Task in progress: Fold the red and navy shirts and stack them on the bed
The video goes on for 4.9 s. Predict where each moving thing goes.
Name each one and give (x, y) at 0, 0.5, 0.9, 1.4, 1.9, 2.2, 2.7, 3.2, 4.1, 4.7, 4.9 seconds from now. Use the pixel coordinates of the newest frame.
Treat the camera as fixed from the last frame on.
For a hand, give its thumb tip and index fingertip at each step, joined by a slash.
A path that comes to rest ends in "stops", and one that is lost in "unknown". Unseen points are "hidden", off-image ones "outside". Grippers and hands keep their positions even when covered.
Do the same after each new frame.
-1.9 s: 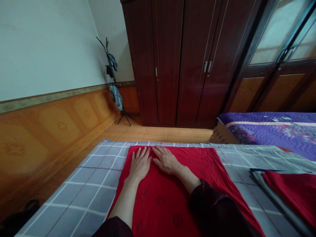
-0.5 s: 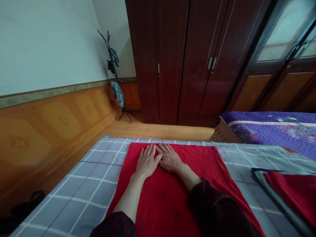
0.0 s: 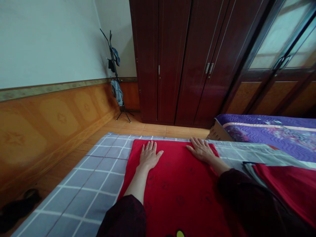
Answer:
red shirt with cartoon eyes print: (175, 196) (175, 196) (175, 196) (175, 196) (175, 196) (175, 196) (175, 196) (175, 196) (175, 196) (175, 196) (180, 207)
right hand: (188, 146)/(192, 138) (197, 153)/(201, 145) (181, 159)/(183, 148) (197, 157)/(200, 147) (171, 166)/(172, 152) (202, 162)/(208, 151) (206, 155)/(212, 147) (208, 187)/(210, 168) (232, 182)/(223, 169) (235, 180)/(232, 180) (236, 185)/(231, 182)

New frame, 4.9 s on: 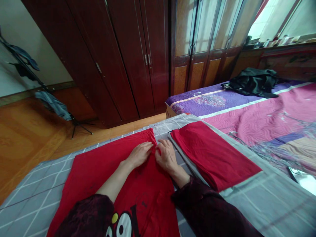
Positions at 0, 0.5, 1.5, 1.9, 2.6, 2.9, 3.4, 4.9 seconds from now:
red shirt with cartoon eyes print: (125, 191) (131, 183) (133, 183) (133, 181) (134, 180) (139, 181) (131, 178) (126, 189)
left hand: (150, 151)/(154, 146) (152, 133)/(155, 135) (153, 130)/(152, 128) (148, 130)/(152, 125) (152, 128)/(150, 128) (153, 126)/(151, 126) (152, 136)/(155, 130) (147, 144)/(144, 130)
right hand: (157, 152)/(155, 152) (151, 164)/(152, 165) (152, 159)/(151, 161) (152, 158)/(151, 161) (152, 159)/(151, 161) (152, 159)/(152, 161) (152, 158)/(151, 161) (152, 156)/(152, 160)

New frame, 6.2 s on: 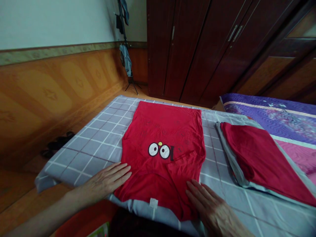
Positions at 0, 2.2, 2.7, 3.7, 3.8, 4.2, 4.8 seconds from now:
red shirt with cartoon eyes print: (162, 148) (166, 139) stops
left hand: (116, 178)/(132, 175) (146, 119)/(145, 114) (154, 126)/(153, 118) (157, 127)/(157, 119) stops

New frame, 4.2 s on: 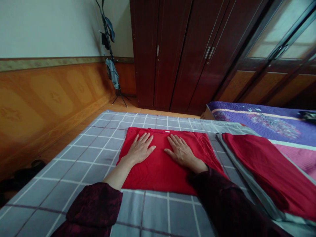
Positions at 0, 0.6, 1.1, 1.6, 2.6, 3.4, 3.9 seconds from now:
left hand: (154, 147)/(153, 137) (153, 147)/(152, 137) (174, 171)/(175, 157) (119, 172)/(122, 155) (169, 177)/(173, 161) (192, 192)/(197, 175) (159, 151)/(157, 139)
right hand: (165, 150)/(169, 138) (180, 174)/(181, 156) (175, 175)/(173, 159) (205, 185)/(204, 166) (194, 175)/(191, 158) (188, 145)/(190, 136) (181, 165)/(180, 150)

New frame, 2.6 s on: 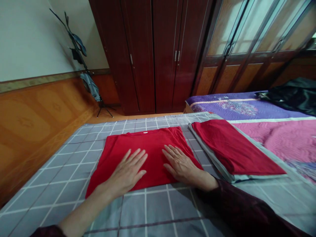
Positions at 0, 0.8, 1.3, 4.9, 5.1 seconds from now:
red shirt with cartoon eyes print: (151, 159) (151, 159) (151, 159) (121, 157) (124, 158)
left hand: (144, 172)/(148, 157) (165, 179)/(169, 163) (137, 151)/(135, 141) (101, 146)/(106, 145) (104, 149)/(107, 143)
right hand: (167, 164)/(165, 150) (164, 139)/(165, 130) (157, 158)/(157, 146) (98, 164)/(93, 158) unknown

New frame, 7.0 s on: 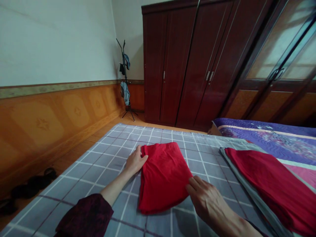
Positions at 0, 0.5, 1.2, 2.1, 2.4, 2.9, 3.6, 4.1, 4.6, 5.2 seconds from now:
red shirt with cartoon eyes print: (164, 176) (173, 178) (172, 181) (175, 178) stops
left hand: (145, 155)/(141, 146) (157, 144)/(159, 137) (156, 148)/(158, 144) (173, 162)/(170, 149) (175, 171)/(170, 154) (176, 199)/(172, 171) stops
right hand: (190, 189)/(187, 199) (203, 222)/(195, 224) (182, 180)/(179, 166) (181, 180)/(181, 162) (184, 175)/(184, 160) (182, 159)/(185, 149) (172, 166)/(170, 155) (162, 161)/(157, 154) (154, 154)/(153, 146) (156, 153)/(154, 147)

